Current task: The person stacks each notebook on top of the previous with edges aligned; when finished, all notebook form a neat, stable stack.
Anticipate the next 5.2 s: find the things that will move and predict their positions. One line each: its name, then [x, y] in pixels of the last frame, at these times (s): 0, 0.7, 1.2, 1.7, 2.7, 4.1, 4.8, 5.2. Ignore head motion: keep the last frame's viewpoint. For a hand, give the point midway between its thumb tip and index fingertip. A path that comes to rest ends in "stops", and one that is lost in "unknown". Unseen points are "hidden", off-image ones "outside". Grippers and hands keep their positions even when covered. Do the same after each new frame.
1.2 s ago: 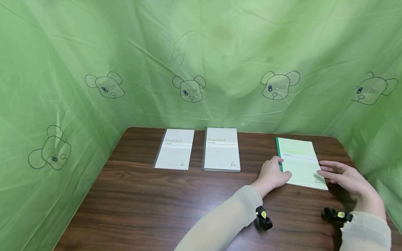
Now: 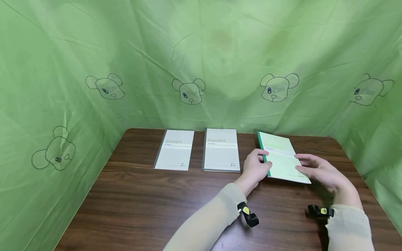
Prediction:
green notebook: [282, 156] [266, 152] [243, 143] [229, 140] [222, 146] [221, 149] stops
left hand: [271, 160] [251, 157] [228, 148] [214, 145] [208, 149] [207, 153] [207, 153] [201, 150]
right hand: [296, 164] [281, 157] [257, 149] [241, 147] [234, 149] [235, 153] [235, 154] [235, 150]

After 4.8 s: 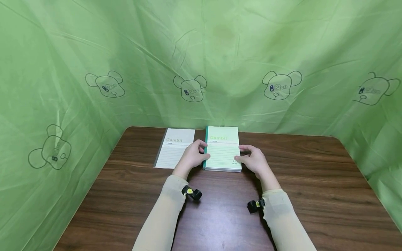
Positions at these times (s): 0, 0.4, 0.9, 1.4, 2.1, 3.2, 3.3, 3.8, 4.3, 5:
white notebook with grey spine: [175, 148] [175, 148] [175, 148] [175, 148] [175, 148] [172, 147] [173, 147] [175, 144] [178, 141] [197, 134]
left hand: [207, 151] [202, 148] [172, 139] [158, 144] [158, 147] [158, 146] [159, 145] [160, 146] [162, 146] [182, 140]
right hand: [236, 152] [236, 149] [218, 152] [195, 157] [180, 155] [180, 159] [182, 158] [184, 152] [189, 148] [210, 139]

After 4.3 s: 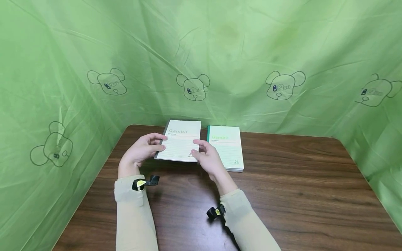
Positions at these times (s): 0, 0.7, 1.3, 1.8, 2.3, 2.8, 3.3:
white notebook with grey spine: [180, 140] [200, 133] [215, 132] [225, 136] [228, 142] [225, 144] [225, 145]
left hand: [164, 145] [184, 139] [200, 138] [210, 142] [214, 146] [210, 146] [209, 147]
right hand: [191, 147] [212, 139] [228, 138] [237, 142] [241, 146] [240, 150] [239, 149]

